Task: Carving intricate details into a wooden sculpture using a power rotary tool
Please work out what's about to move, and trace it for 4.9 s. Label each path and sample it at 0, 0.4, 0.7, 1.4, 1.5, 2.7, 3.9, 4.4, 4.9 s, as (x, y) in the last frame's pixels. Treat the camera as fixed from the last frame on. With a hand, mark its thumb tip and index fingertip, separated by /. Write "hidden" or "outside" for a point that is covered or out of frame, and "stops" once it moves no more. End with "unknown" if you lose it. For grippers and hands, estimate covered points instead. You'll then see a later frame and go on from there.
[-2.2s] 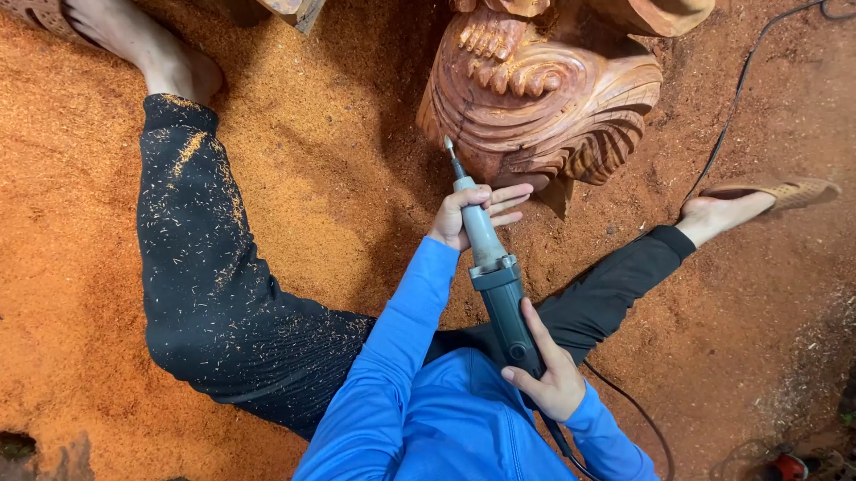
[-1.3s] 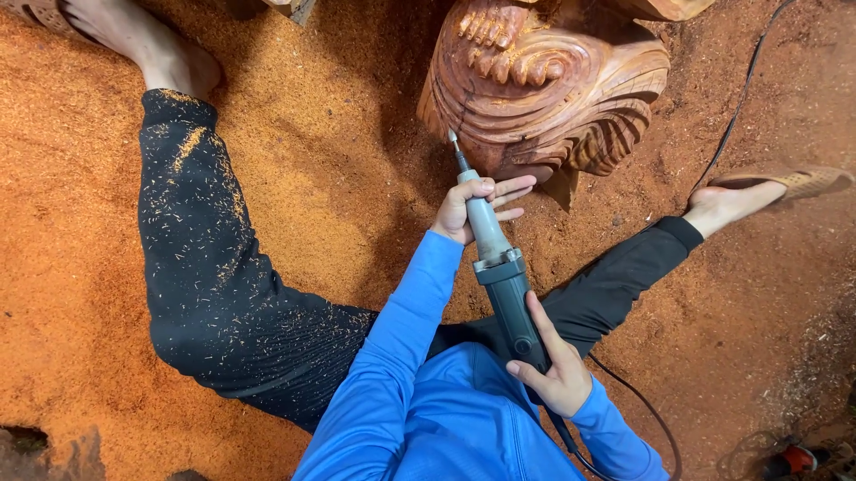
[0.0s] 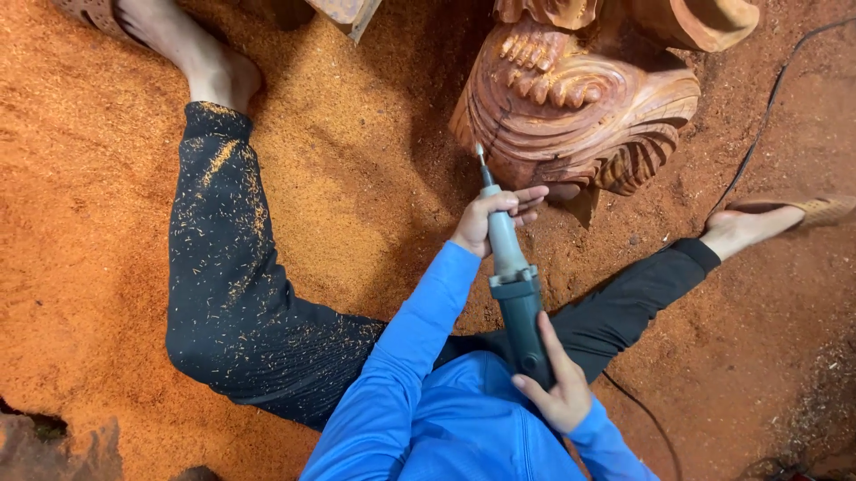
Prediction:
teal and silver corded rotary tool: (516, 293) (491, 275) (489, 274) (493, 276) (494, 277) (509, 285) (549, 293) (566, 301) (580, 303)
left hand: (511, 203)/(507, 209) (488, 185)/(485, 190) (486, 183)/(486, 188) (490, 185)/(486, 191) (491, 185)/(487, 191) (501, 191)/(507, 196) (522, 198)/(525, 197) (533, 207)/(553, 192) (540, 209)/(547, 200)
right hand: (518, 384)/(542, 317) (486, 357)/(512, 298) (482, 353)/(510, 296) (489, 360)/(516, 296) (490, 361)/(516, 297) (515, 374)/(536, 302) (575, 395)/(584, 308) (601, 405)/(604, 314) (623, 410)/(620, 317)

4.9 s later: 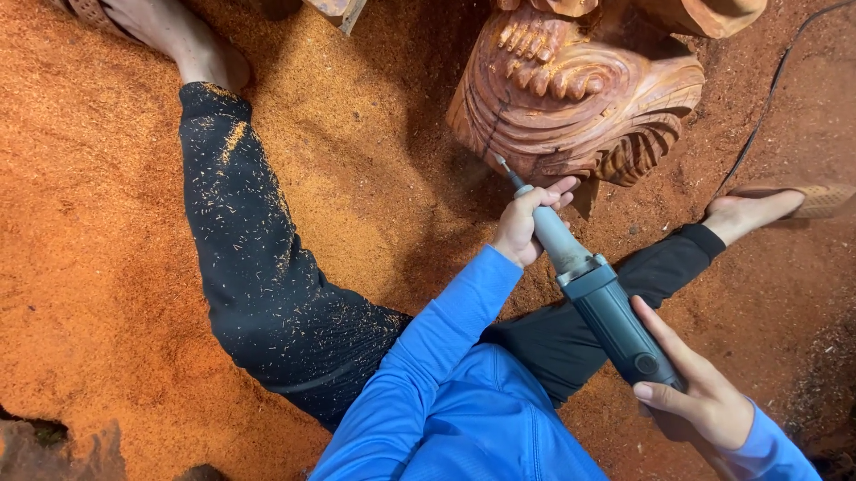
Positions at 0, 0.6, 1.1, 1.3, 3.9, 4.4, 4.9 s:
teal and silver corded rotary tool: (594, 290) (611, 292) (625, 287) (629, 286) (693, 274) (701, 277) (700, 291)
left hand: (550, 200)/(557, 191) (559, 200)/(566, 192) (566, 199)/(573, 186) (567, 199)/(579, 184) (618, 188)/(615, 171) (626, 190)/(621, 173) (626, 199)/(640, 187)
right hand: (642, 393)/(634, 302) (663, 395)/(654, 302) (692, 393)/(673, 300) (697, 395)/(677, 301) unknown

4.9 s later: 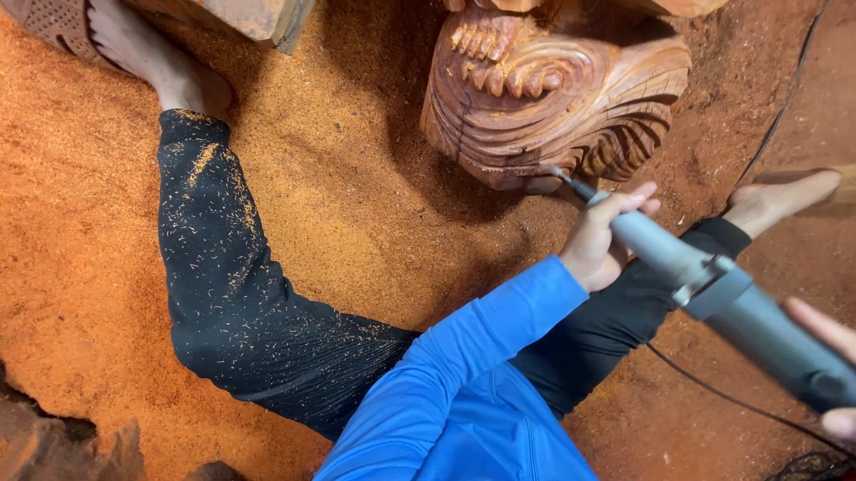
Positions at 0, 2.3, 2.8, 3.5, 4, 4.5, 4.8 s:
teal and silver corded rotary tool: (722, 297) (695, 261) (700, 268) (696, 337) (661, 316) (610, 284) (615, 280)
left hand: (630, 199)/(651, 184) (604, 177)/(601, 193) (609, 183)/(608, 198) (645, 212)/(672, 210) (586, 215)/(598, 205) (537, 187)/(544, 178) (542, 181)/(542, 186)

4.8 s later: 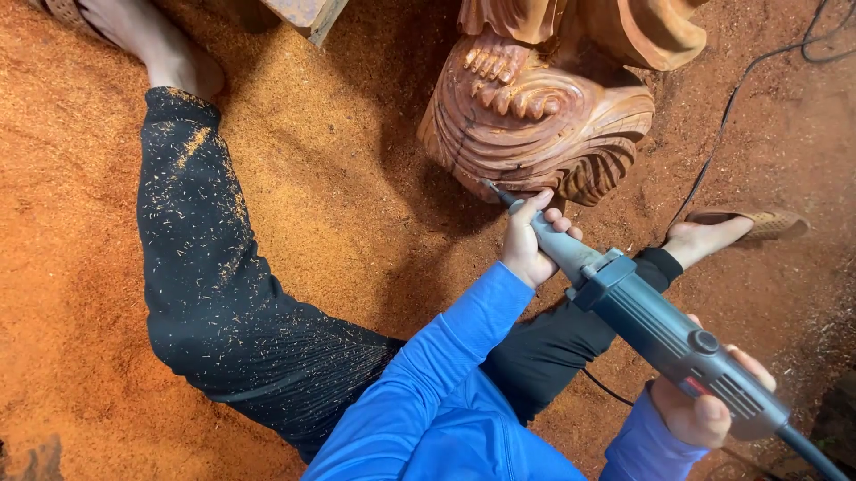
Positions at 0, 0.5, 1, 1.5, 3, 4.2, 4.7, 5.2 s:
teal and silver corded rotary tool: (611, 286) (640, 271) (658, 268) (671, 266) (604, 347) (552, 317) (549, 321) (536, 321)
left hand: (543, 192)/(541, 197) (566, 191)/(560, 187) (581, 192)/(564, 177) (592, 191)/(578, 179) (624, 244)/(624, 224) (566, 221)/(545, 210) (561, 227)/(540, 215) (543, 227)/(525, 215)
right hand: (717, 394)/(743, 356) (767, 367)/(777, 321) (794, 361)/(802, 313) (809, 357)/(815, 307) (638, 394)/(600, 384) (596, 331)/(579, 280) (583, 334)/(570, 283) (570, 334)/(555, 282)

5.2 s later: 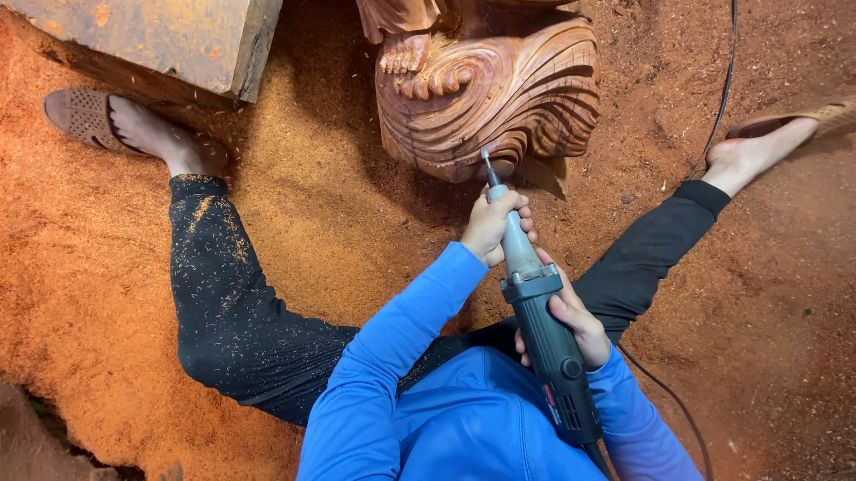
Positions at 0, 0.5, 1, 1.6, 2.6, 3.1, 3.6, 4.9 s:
teal and silver corded rotary tool: (534, 293) (529, 295) (526, 295) (524, 296) (492, 284) (459, 263) (463, 264) (508, 300)
left hand: (525, 200)/(509, 193) (518, 203)/(503, 196) (510, 203)/(500, 190) (502, 207)/(495, 189) (462, 200)/(459, 186) (442, 175)/(443, 174) (449, 177)/(444, 177) (492, 208)/(481, 185)
right hand: (555, 298)/(540, 250) (549, 301)/(535, 253) (545, 301)/(531, 253) (539, 303)/(526, 254) (496, 291)/(485, 245) (463, 261)/(457, 224) (469, 260)/(464, 223) (522, 300)/(512, 257)

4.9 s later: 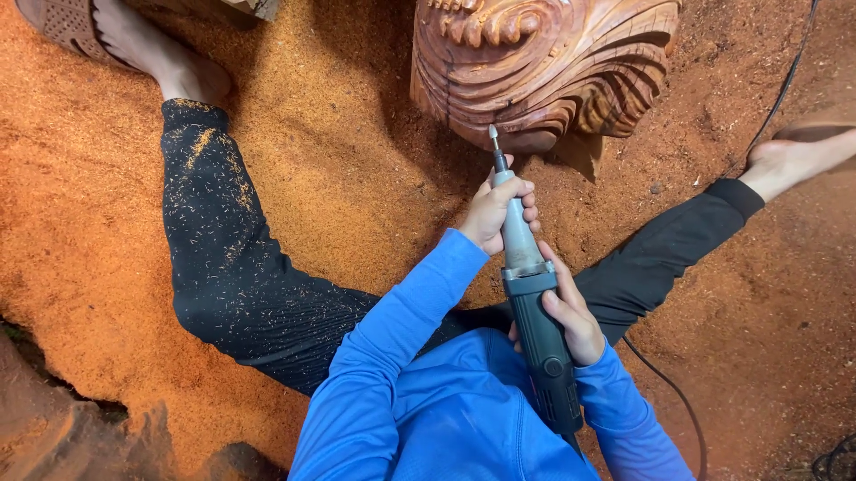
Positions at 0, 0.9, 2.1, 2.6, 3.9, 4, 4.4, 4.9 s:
teal and silver corded rotary tool: (532, 289) (599, 294) (591, 290) (583, 294) (585, 286) (586, 286) (566, 290) (583, 289)
left hand: (527, 187)/(515, 158) (617, 191)/(589, 173) (583, 189)/(571, 185) (567, 194)/(547, 174) (582, 183)/(570, 182) (584, 182)/(572, 181) (553, 190)/(521, 168) (582, 188)/(562, 176)
right hand: (551, 293)/(543, 244) (632, 299)/(618, 245) (623, 284)/(595, 242) (613, 290)/(585, 245) (615, 280)/(591, 234) (611, 281)/(588, 235) (598, 286)/(571, 241) (620, 282)/(591, 239)

